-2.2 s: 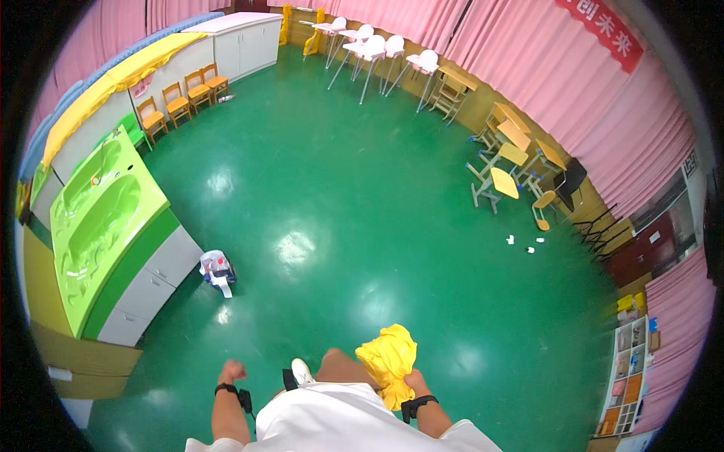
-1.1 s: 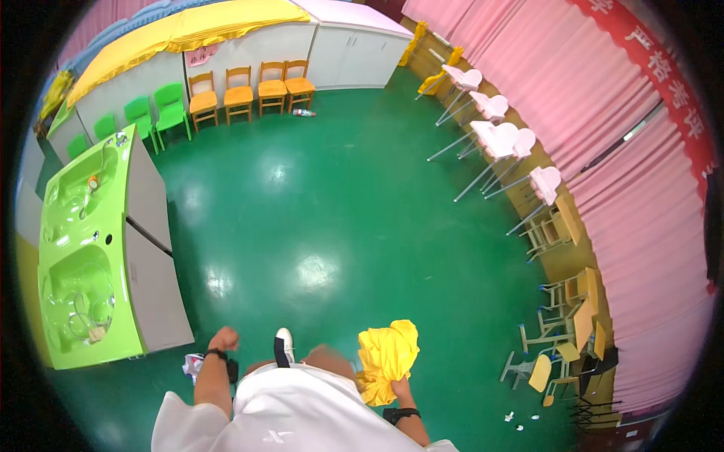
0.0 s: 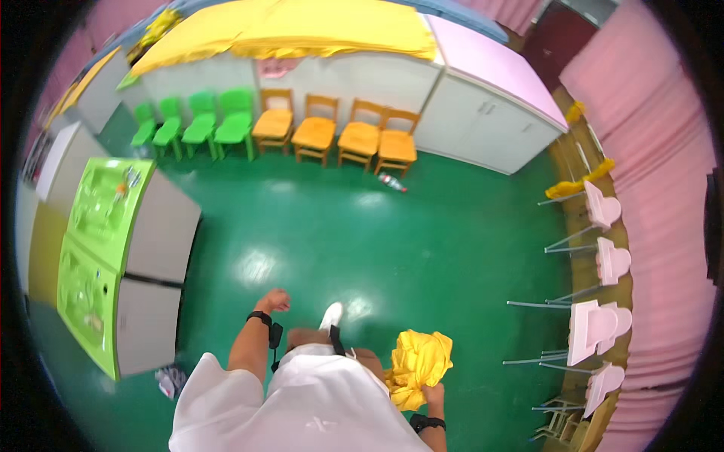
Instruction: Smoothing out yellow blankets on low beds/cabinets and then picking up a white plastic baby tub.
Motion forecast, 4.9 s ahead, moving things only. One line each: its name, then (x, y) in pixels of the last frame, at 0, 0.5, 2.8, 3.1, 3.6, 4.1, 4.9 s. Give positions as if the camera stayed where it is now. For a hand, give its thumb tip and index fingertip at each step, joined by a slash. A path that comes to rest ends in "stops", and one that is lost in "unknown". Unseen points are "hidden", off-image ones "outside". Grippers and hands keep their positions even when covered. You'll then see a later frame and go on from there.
yellow ruffled blanket: (419, 364) (484, 257) (538, 64) (526, 75) (529, 79) (531, 81) (537, 91)
left hand: (288, 294)/(289, 295) (407, 222)/(407, 218) (462, 12)/(456, 7) (518, 87)/(515, 82) (530, 92)/(526, 83) (536, 102)/(532, 92) (546, 109)/(546, 108)
right hand: (423, 381)/(428, 375) (494, 279)/(495, 276) (572, 67)/(574, 71) (550, 98)/(552, 96) (551, 108)/(550, 103) (556, 115)/(556, 111) (563, 126)/(559, 118)

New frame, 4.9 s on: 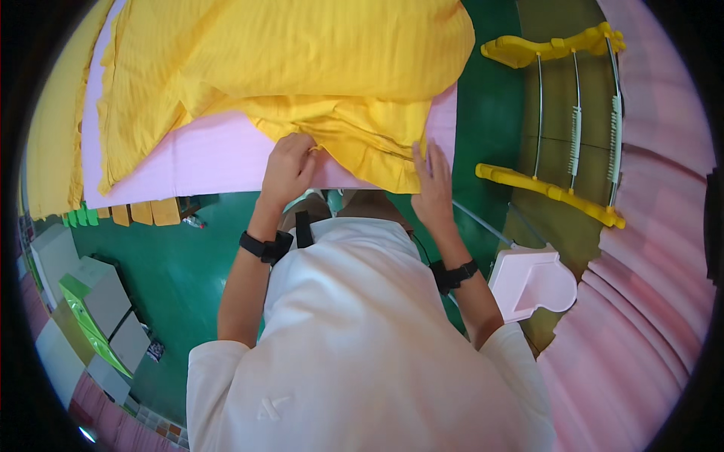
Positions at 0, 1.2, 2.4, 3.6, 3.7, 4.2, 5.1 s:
yellow ruffled blanket: (288, 62) (412, 37) (296, 25) outside outside outside hidden
left hand: (313, 150)/(312, 144) (444, 153)/(460, 135) (284, 194)/(290, 217) (470, 2)/(458, 8) outside/(481, 1) outside unknown
right hand: (423, 176)/(414, 145) (554, 229)/(558, 223) outside outside unknown

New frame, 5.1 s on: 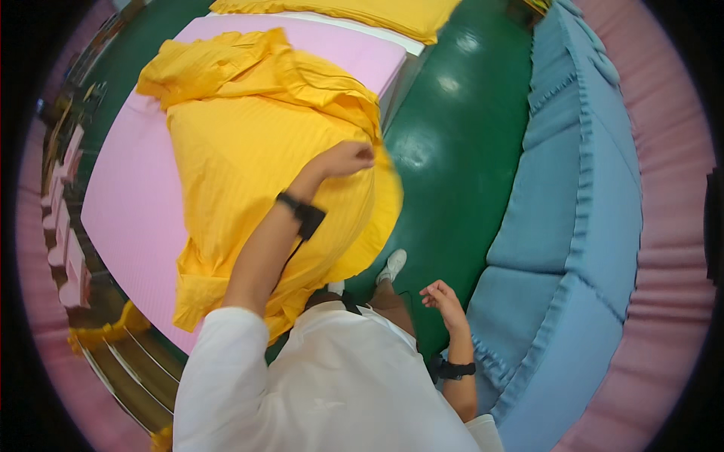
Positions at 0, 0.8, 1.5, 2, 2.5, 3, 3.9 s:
yellow ruffled blanket: (266, 164) (255, 142) (254, 110) (242, 119) (240, 128) (238, 166) (250, 151)
left hand: (373, 162)/(371, 154) (228, 265)/(218, 268) (136, 286)/(139, 293) (112, 276)/(98, 286) (244, 270)/(245, 275) (238, 322)/(236, 329) (242, 306)/(242, 308)
right hand: (430, 284)/(429, 289) (320, 93)/(336, 72) (392, 10)/(383, 11) (401, 16)/(400, 22) (356, 33)/(347, 39) (369, 37)/(358, 43) (406, 62)/(397, 66)

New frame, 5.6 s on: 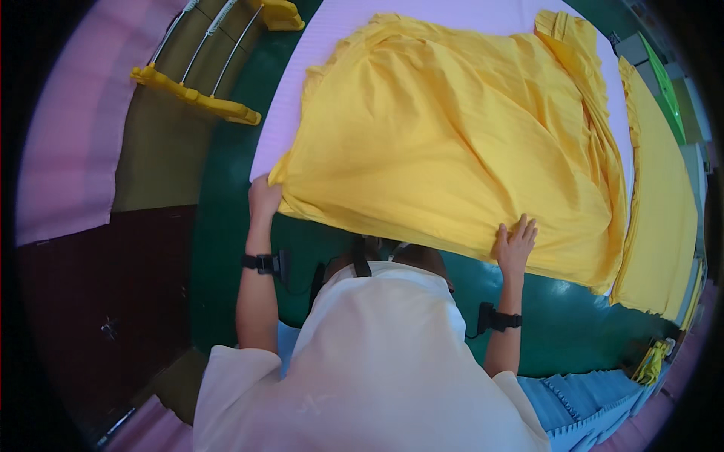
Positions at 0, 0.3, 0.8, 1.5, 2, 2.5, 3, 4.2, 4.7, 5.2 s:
yellow ruffled blanket: (452, 141) (440, 139) (376, 120) (427, 102) (436, 106) (441, 91) (427, 72) (450, 43) (430, 17) (430, 5)
left hand: (276, 180)/(273, 167) (262, 177)/(256, 171) (244, 165)/(240, 169) (258, 100)/(255, 102) (333, 27)/(336, 29) (427, 49)/(430, 62) (362, 4)/(374, 15) outside outside outside
right hand: (504, 224)/(522, 212) (499, 214)/(523, 204) (297, 162)/(313, 141) (272, 149)/(305, 137) (271, 147)/(281, 141) (264, 136)/(267, 137) (262, 140)/(267, 140) (299, 115)/(299, 129) (296, 112)/(299, 120) (305, 91)/(302, 97)

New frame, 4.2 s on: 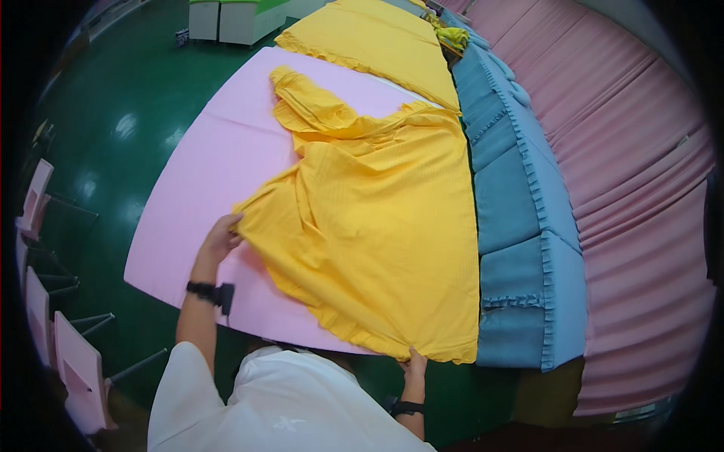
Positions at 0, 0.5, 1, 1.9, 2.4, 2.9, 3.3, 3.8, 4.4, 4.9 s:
yellow ruffled blanket: (379, 220) (337, 234) (318, 231) (264, 225) (279, 214) (284, 219) (294, 216) (324, 231) (302, 159) (288, 153)
left hand: (244, 214)/(248, 220) (194, 267)/(178, 252) (146, 229)/(145, 224) (143, 262)/(140, 265) (138, 262)/(135, 263) (128, 194)/(128, 193) (151, 161)/(152, 161) (218, 116)/(230, 111) (296, 82)/(301, 89) (255, 57)/(256, 64)
right hand: (411, 343)/(414, 342) (415, 344)/(414, 342) (393, 344)/(388, 349) (268, 330)/(266, 346) (221, 322)/(231, 324) (169, 300)/(172, 313) (162, 294)/(167, 308) (170, 320)/(175, 328) (138, 305)/(151, 311) (135, 326)/(141, 331)

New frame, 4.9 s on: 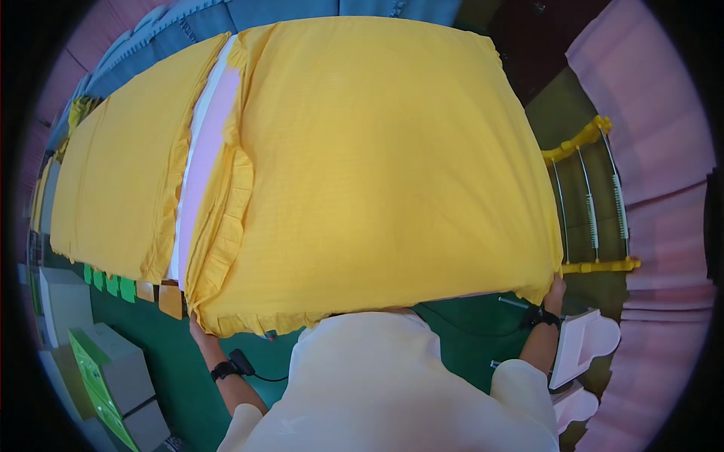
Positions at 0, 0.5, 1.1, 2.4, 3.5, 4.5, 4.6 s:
yellow ruffled blanket: (373, 169) (383, 173) (349, 170) (290, 197) (285, 191) (293, 190) (293, 191)
left hand: (194, 307)/(201, 302) (210, 298)/(199, 292) (211, 234)/(209, 222) (177, 283)/(172, 282) (180, 263)/(184, 259) (181, 272)/(184, 256) (180, 271)/(184, 257)
right hand: (556, 269)/(551, 268) (541, 272)/(553, 273) (488, 275)/(506, 279) (475, 291)/(469, 301) (416, 279)/(413, 281) (414, 281)/(417, 268) (414, 280)/(418, 268)

